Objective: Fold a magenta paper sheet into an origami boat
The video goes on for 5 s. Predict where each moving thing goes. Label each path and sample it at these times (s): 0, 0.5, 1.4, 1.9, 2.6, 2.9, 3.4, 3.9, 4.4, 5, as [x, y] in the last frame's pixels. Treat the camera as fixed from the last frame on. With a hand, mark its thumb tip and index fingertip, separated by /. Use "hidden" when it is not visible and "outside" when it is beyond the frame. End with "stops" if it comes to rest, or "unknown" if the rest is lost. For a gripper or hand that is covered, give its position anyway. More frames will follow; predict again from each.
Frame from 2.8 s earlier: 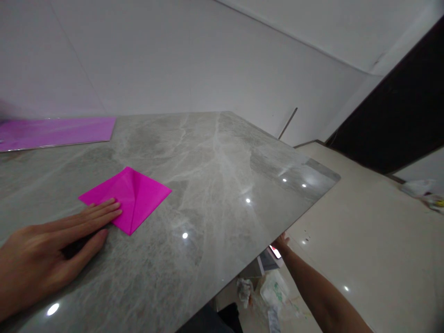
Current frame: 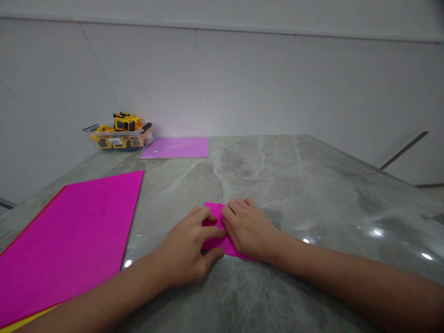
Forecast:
folded magenta paper: [228, 231] [231, 231] [242, 244] [233, 242] [230, 234] [232, 225] [232, 209] [231, 215] [227, 221] [223, 229]
left hand: [225, 251]/[228, 240] [237, 322]/[242, 250] [226, 236]/[228, 218] [220, 243]/[231, 218] [214, 232]/[210, 203] [216, 230]/[212, 207] [221, 218]/[212, 195] [222, 218]/[228, 212] [222, 224]/[222, 234] [233, 232]/[230, 226]
right hand: [225, 223]/[226, 222] [222, 208]/[234, 185] [228, 216]/[236, 183] [229, 216]/[237, 188] [216, 263]/[230, 201] [220, 247]/[230, 200] [236, 203]/[240, 201] [229, 207]/[222, 210] [231, 215]/[223, 214] [229, 214]/[226, 227]

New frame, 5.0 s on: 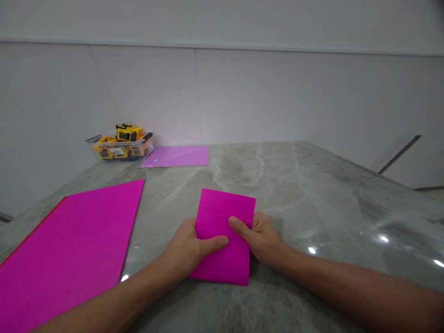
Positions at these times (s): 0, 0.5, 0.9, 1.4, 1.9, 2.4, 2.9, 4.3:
folded magenta paper: [224, 237] [222, 239] [232, 227] [232, 236] [225, 242] [225, 242] [226, 250] [233, 236]
left hand: [234, 239]/[232, 233] [232, 238]/[230, 231] [231, 237]/[227, 254] [231, 245]/[230, 253] [231, 246]/[230, 243] [232, 243]/[229, 242] [233, 249]/[232, 246] [227, 245]/[231, 248]
right hand: [230, 220]/[227, 235] [222, 237]/[216, 229] [229, 224]/[226, 218] [230, 236]/[225, 229] [230, 229]/[228, 240] [232, 224]/[231, 240] [230, 240]/[221, 230] [234, 236]/[228, 223]

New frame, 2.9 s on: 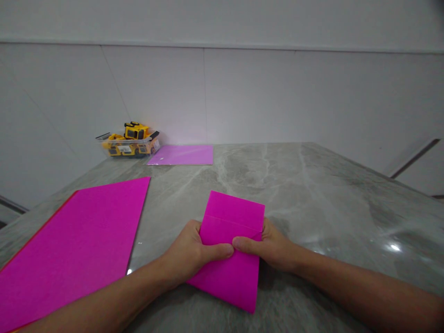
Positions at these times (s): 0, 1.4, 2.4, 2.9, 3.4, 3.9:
folded magenta paper: [230, 250] [237, 237] [246, 226] [238, 234] [237, 240] [239, 243]
left hand: [238, 250]/[236, 246] [232, 246]/[235, 248] [226, 238]/[220, 276] [235, 243]/[239, 251] [236, 248]/[235, 260] [234, 249]/[235, 261]
right hand: [234, 241]/[226, 230] [238, 236]/[232, 223] [246, 226]/[238, 216] [236, 240]/[229, 227] [240, 243]/[232, 227] [243, 241]/[235, 231]

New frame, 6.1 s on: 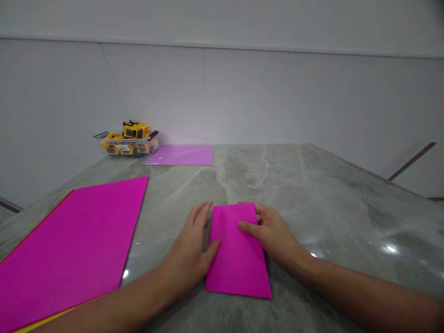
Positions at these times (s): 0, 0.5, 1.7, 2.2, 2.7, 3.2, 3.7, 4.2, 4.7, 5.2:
folded magenta paper: [237, 251] [240, 253] [238, 266] [237, 269] [235, 268] stops
left hand: [219, 235]/[215, 205] [223, 256]/[228, 233] [234, 269]/[217, 218] [235, 270]/[218, 216] [236, 288]/[215, 216] [238, 289]/[215, 216] [237, 288]/[216, 217] [238, 287]/[214, 216] [238, 286]/[217, 218] [231, 273]/[224, 248]
right hand: [236, 223]/[235, 212] [238, 228]/[230, 224] [238, 254]/[212, 235] [230, 259]/[211, 239] [227, 267]/[214, 240] [227, 266]/[216, 239] [228, 268]/[215, 239] [228, 267]/[214, 240] [230, 267]/[213, 242] [229, 267]/[211, 246]

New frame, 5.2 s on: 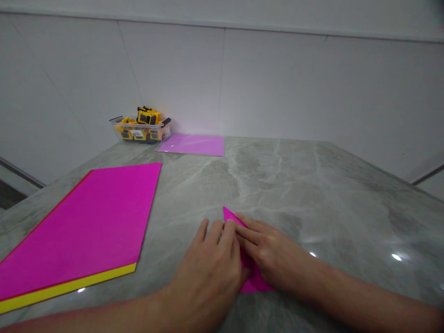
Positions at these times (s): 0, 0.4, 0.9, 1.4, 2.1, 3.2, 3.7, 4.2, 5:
folded magenta paper: [246, 258] [248, 258] [266, 268] [259, 228] [256, 230] [258, 271] [258, 277] [256, 274] [249, 293]
left hand: [244, 260]/[236, 236] [234, 266]/[235, 262] [249, 271]/[244, 265] [253, 231]/[251, 247] [243, 223]/[233, 246] [252, 243]/[225, 267] [253, 250]/[222, 274] [254, 247]/[222, 270] [241, 222]/[221, 251]
right hand: [242, 254]/[224, 233] [240, 242]/[227, 242] [244, 232]/[251, 238] [247, 203]/[248, 206] [250, 203]/[248, 215] [256, 216]/[273, 246] [265, 212]/[278, 249] [262, 211]/[272, 243] [235, 249]/[267, 273]

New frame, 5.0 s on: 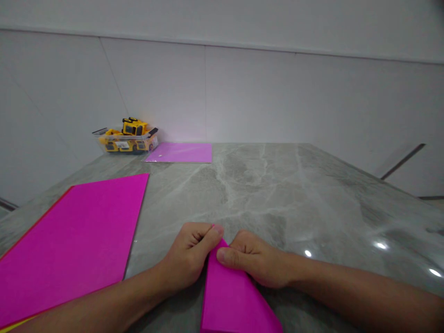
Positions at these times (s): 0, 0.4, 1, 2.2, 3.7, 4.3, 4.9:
folded magenta paper: [232, 297] [231, 292] [227, 290] [219, 276] [220, 234] [227, 257] [230, 272]
left hand: [224, 228]/[207, 258] [220, 218]/[214, 243] [211, 215]/[208, 239] [210, 209]/[204, 235] [220, 215]/[220, 225] [234, 235]/[228, 245] [240, 247]/[232, 259]
right hand: [217, 255]/[250, 275] [216, 249]/[249, 269] [216, 256]/[249, 270] [228, 263]/[257, 279] [231, 244]/[262, 261] [234, 257]/[268, 265] [234, 239]/[260, 258]

